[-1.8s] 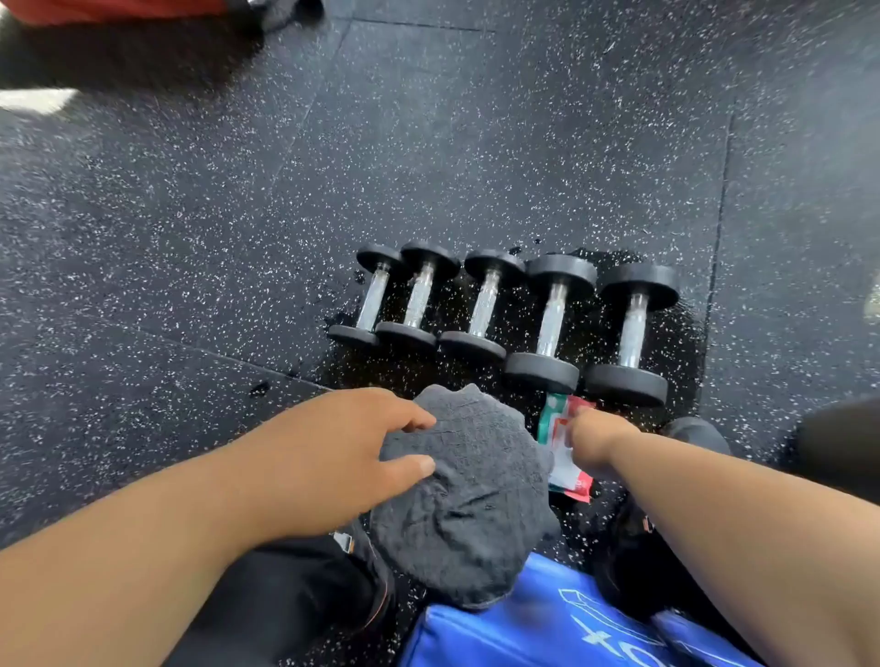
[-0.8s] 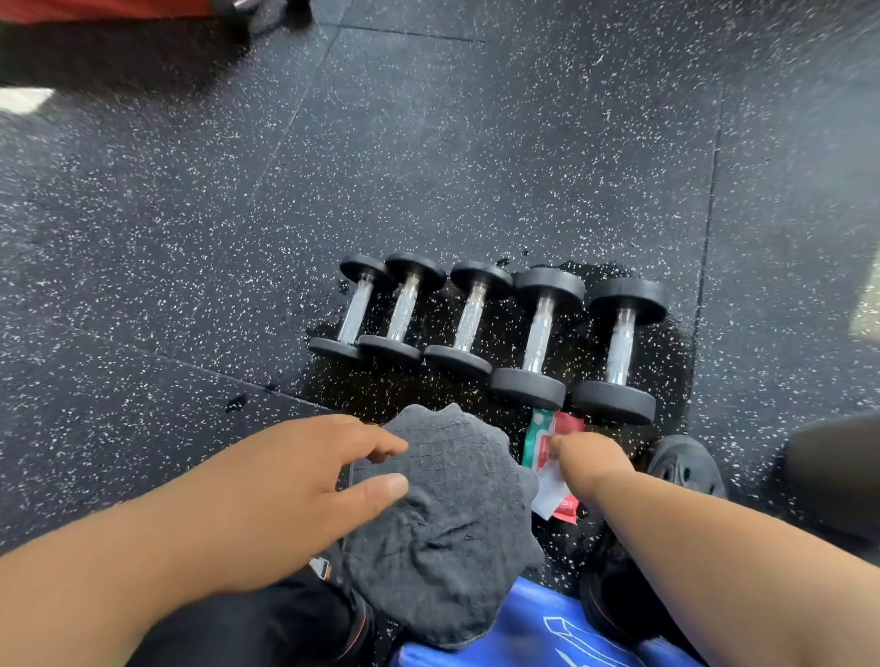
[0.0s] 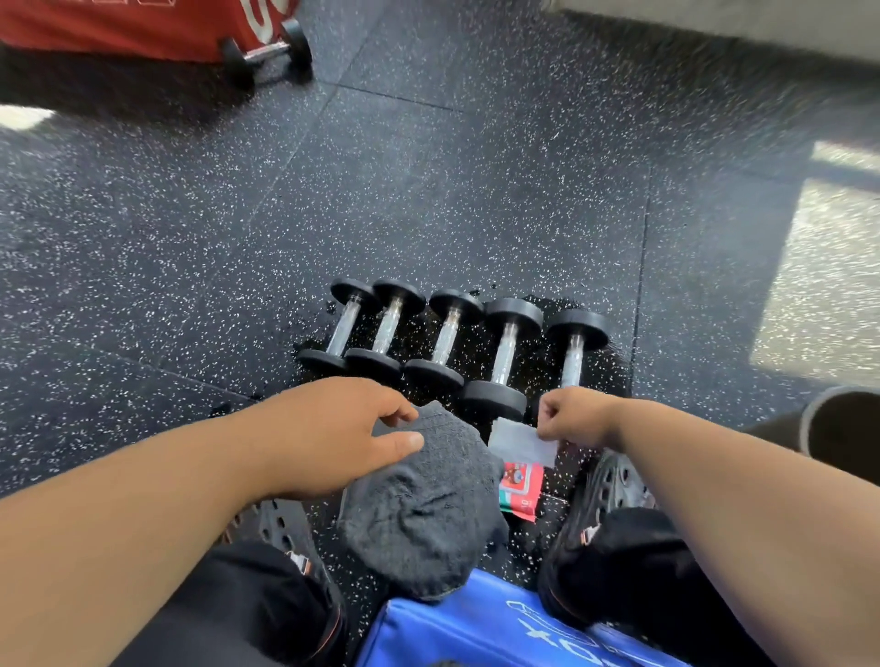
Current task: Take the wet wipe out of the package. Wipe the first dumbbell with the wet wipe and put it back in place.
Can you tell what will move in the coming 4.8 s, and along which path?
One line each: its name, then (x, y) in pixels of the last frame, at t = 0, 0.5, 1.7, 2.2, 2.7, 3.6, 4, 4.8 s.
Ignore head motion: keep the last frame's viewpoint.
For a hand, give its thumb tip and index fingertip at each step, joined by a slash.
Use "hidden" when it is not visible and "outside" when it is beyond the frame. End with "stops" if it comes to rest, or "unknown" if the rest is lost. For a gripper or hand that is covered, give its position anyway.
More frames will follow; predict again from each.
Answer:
white wet wipe: (523, 443) (512, 412) (480, 393) (485, 388) (420, 413) (430, 386) (469, 388) (501, 346)
white wet wipe: hidden hidden hidden (503, 363) (537, 450) (518, 469) stops
left hand: (424, 434)/(421, 407) (462, 394)/(458, 353) (458, 397)/(474, 365) (445, 368)/(441, 373) (426, 382)/(432, 370) (421, 366)/(434, 352) (432, 366)/(442, 341) (321, 303)/(318, 285)
right hand: (547, 437)/(548, 432) (536, 401)/(521, 368) (505, 370)/(487, 387) (518, 394)/(509, 396) (555, 456)/(552, 462) (500, 406)/(485, 402) (482, 406)/(497, 415) (520, 355)/(497, 336)

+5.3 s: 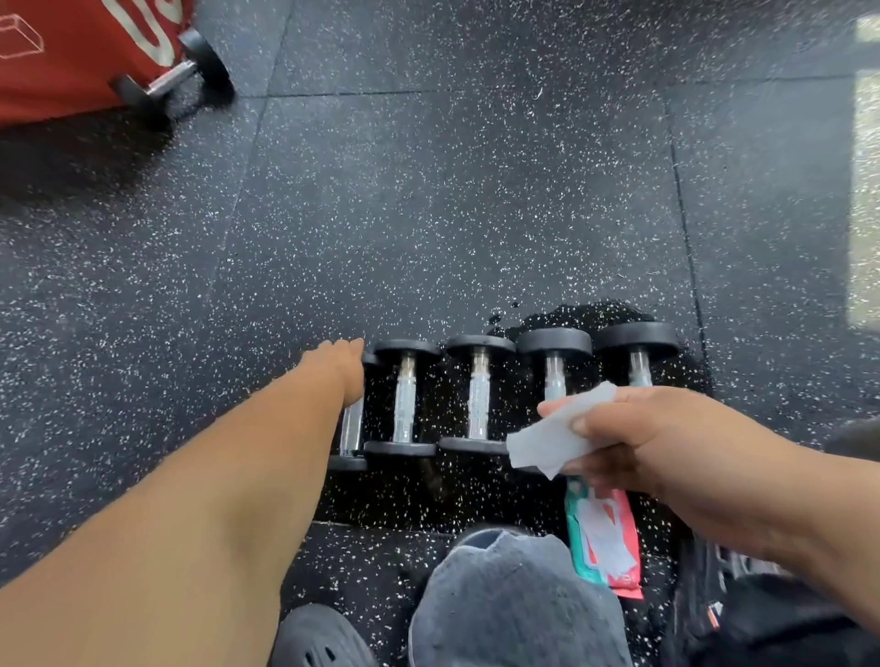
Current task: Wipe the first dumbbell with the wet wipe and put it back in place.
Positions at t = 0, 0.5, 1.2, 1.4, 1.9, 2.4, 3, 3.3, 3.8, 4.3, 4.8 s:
small black dumbbell with chrome handle: (352, 417) (341, 450) outside outside outside outside outside outside outside outside outside
white wet wipe: (557, 435) (538, 435) (634, 621) (652, 647) outside (541, 663) (488, 620) outside (489, 642) (487, 630) outside
left hand: (341, 379)/(351, 350) (309, 406)/(314, 390) (192, 591)/(182, 578) outside outside/(474, 666) outside/(455, 651) outside/(449, 645) outside/(447, 651) outside outside/(455, 640) outside
right hand: (582, 428)/(541, 417) (559, 434)/(544, 435) (668, 621)/(676, 661) outside/(706, 662) outside (542, 658)/outside (472, 613)/(446, 603) outside/(448, 639) (441, 664)/(442, 628) (466, 648)/(502, 649) outside/(422, 658)

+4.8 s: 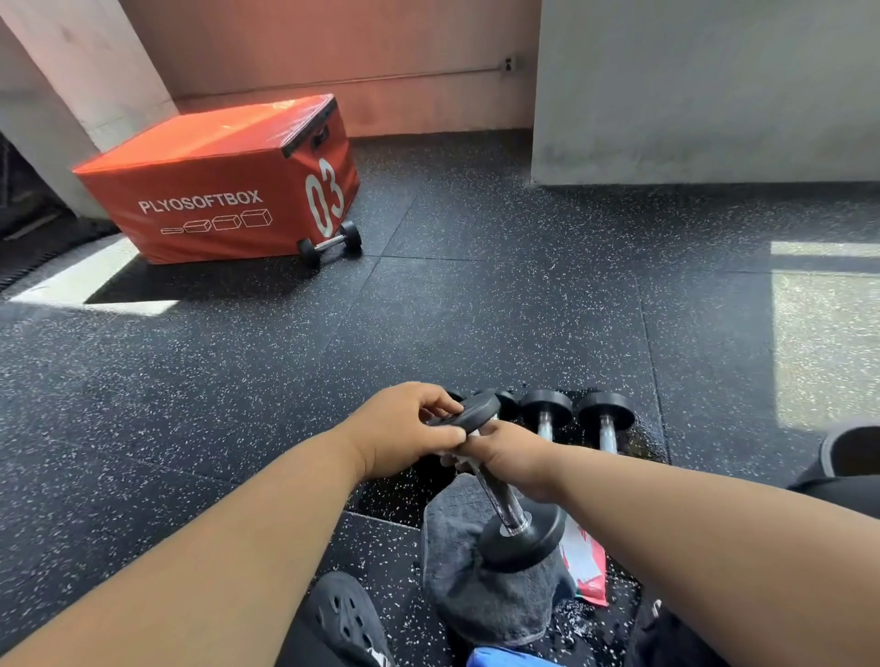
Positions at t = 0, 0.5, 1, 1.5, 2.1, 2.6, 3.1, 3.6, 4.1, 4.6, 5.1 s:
white wet wipe: (461, 457) (467, 453) (465, 455) (475, 468) (475, 463) (482, 466) (482, 464) (486, 460) (484, 469) (506, 480) (501, 474)
left hand: (461, 437)/(462, 417) (487, 410)/(466, 413) (494, 427)/(462, 407) (491, 443)/(463, 400) (491, 443)/(461, 404) (491, 444)/(461, 403) (482, 437)/(449, 407) (485, 441)/(454, 408) (477, 439)/(449, 405) stops
right hand: (440, 449)/(439, 449) (456, 461)/(476, 465) (454, 461)/(457, 467) (464, 493)/(473, 486) (456, 473)/(474, 470) (477, 488)/(500, 488) (469, 487)/(497, 481) (467, 486)/(484, 423) (481, 470)/(480, 469) (535, 480)/(551, 488) (503, 479)/(506, 493)

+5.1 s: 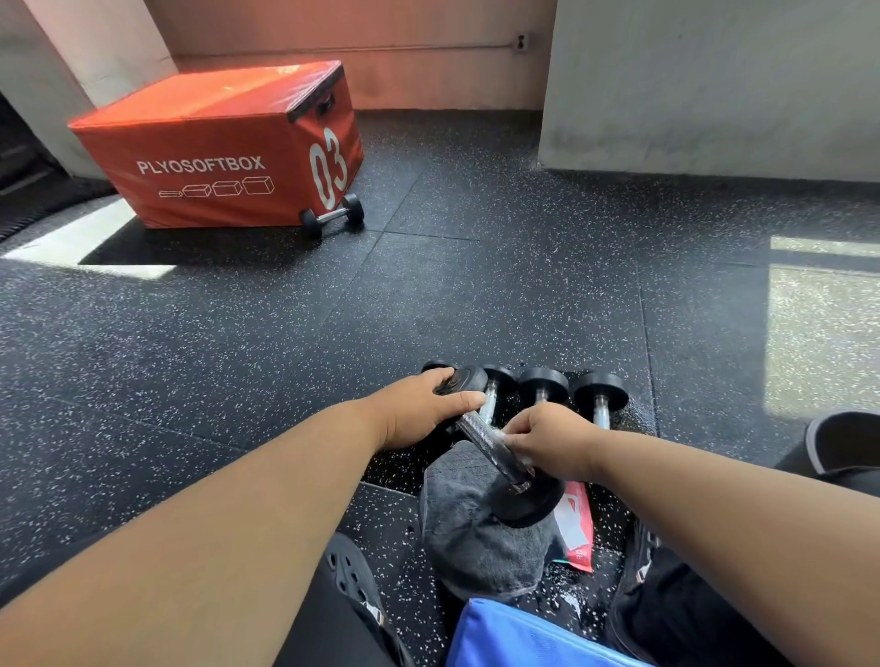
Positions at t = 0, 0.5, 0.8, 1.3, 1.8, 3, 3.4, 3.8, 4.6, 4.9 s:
small black dumbbell with chrome handle: (494, 447) (496, 451) (503, 458) (503, 464) (502, 461) (501, 448) (498, 441) (492, 442) stops
white wet wipe: (502, 437) (511, 445) (516, 452) (502, 461) (487, 471) (495, 426) (495, 428) (488, 421) (478, 428) (504, 456)
left hand: (481, 396)/(453, 366) (484, 408)/(462, 367) (497, 420)/(478, 365) (499, 433)/(494, 370) (498, 431)/(487, 370) (505, 393)/(465, 381) (494, 385)/(465, 411) (494, 383)/(461, 399) (497, 382)/(465, 405) (499, 379)/(469, 411)
right hand: (504, 441)/(506, 455) (517, 441)/(502, 449) (526, 454)/(513, 467) (506, 430)/(493, 429) (527, 465)/(512, 474) (504, 428)/(494, 441) (499, 431)/(510, 441) (491, 444)/(497, 447) (488, 437)/(505, 441) (500, 461)/(531, 457)

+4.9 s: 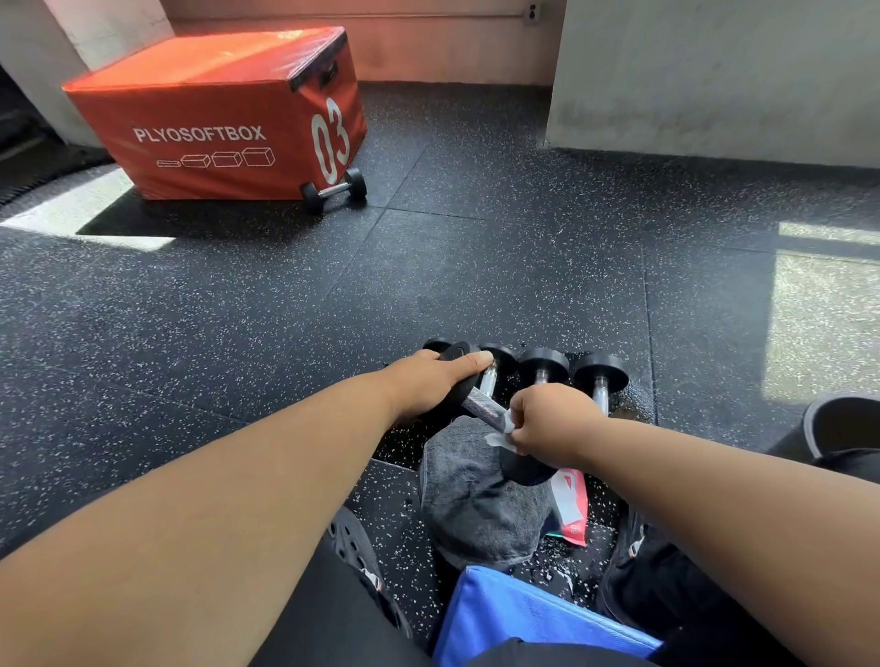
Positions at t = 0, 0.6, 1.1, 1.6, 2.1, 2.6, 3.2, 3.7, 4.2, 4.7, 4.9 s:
small black dumbbell with chrome handle: (491, 414) (494, 418) (508, 432) (510, 431) (506, 433) (501, 444) (496, 447) (497, 453) (485, 458) stops
white wet wipe: (503, 430) (520, 446) (520, 426) (513, 421) (507, 416) (491, 458) hidden hidden (494, 450) (498, 462) (500, 466)
left hand: (501, 352)/(469, 385) (492, 368)/(467, 352) (502, 393)/(477, 342) (506, 390)/(482, 340) (497, 396)/(484, 340) (471, 425)/(501, 352) (458, 422)/(510, 354) (509, 380)/(475, 389) (489, 403)/(483, 364) (506, 414)/(502, 365) (502, 407)/(500, 364)
right hand: (499, 435)/(530, 431) (529, 446)/(539, 436) (529, 427)/(513, 429) (486, 385)/(466, 386) (511, 428)/(492, 429) (524, 452)/(496, 454) (489, 415)/(466, 406) (489, 433)/(476, 434) (505, 461)/(480, 465) (480, 414)/(467, 401) (482, 424)/(468, 421)

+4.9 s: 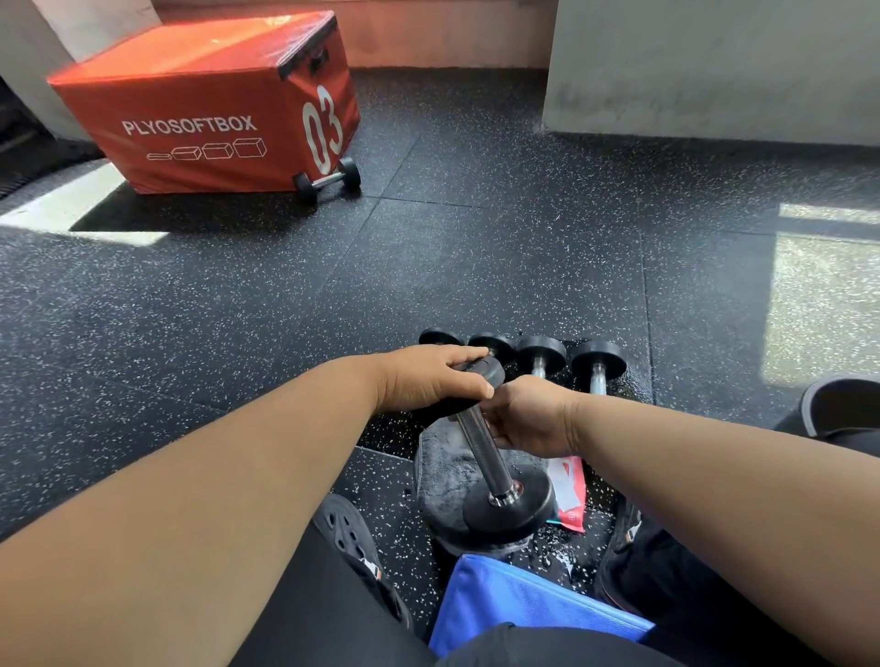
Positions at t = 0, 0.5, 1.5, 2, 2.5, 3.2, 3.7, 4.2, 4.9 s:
white wet wipe: (495, 456) (500, 468) hidden hidden (468, 388) (473, 396) (474, 393) (475, 390) (520, 442)
left hand: (495, 397)/(494, 353) (489, 396)/(487, 354) (497, 397)/(495, 354) (495, 385)/(487, 352) (479, 360)/(465, 396) (492, 352)/(468, 393) (504, 348)/(475, 383) (482, 352)/(461, 397) (487, 348)/(463, 390)
right hand: (477, 414)/(463, 411) (523, 469)/(493, 467) (481, 404)/(453, 414) (486, 377)/(458, 386) (464, 385)/(464, 396) (439, 406)/(453, 402) (448, 424)/(432, 413) (464, 398)/(481, 401) (522, 436)/(517, 454)

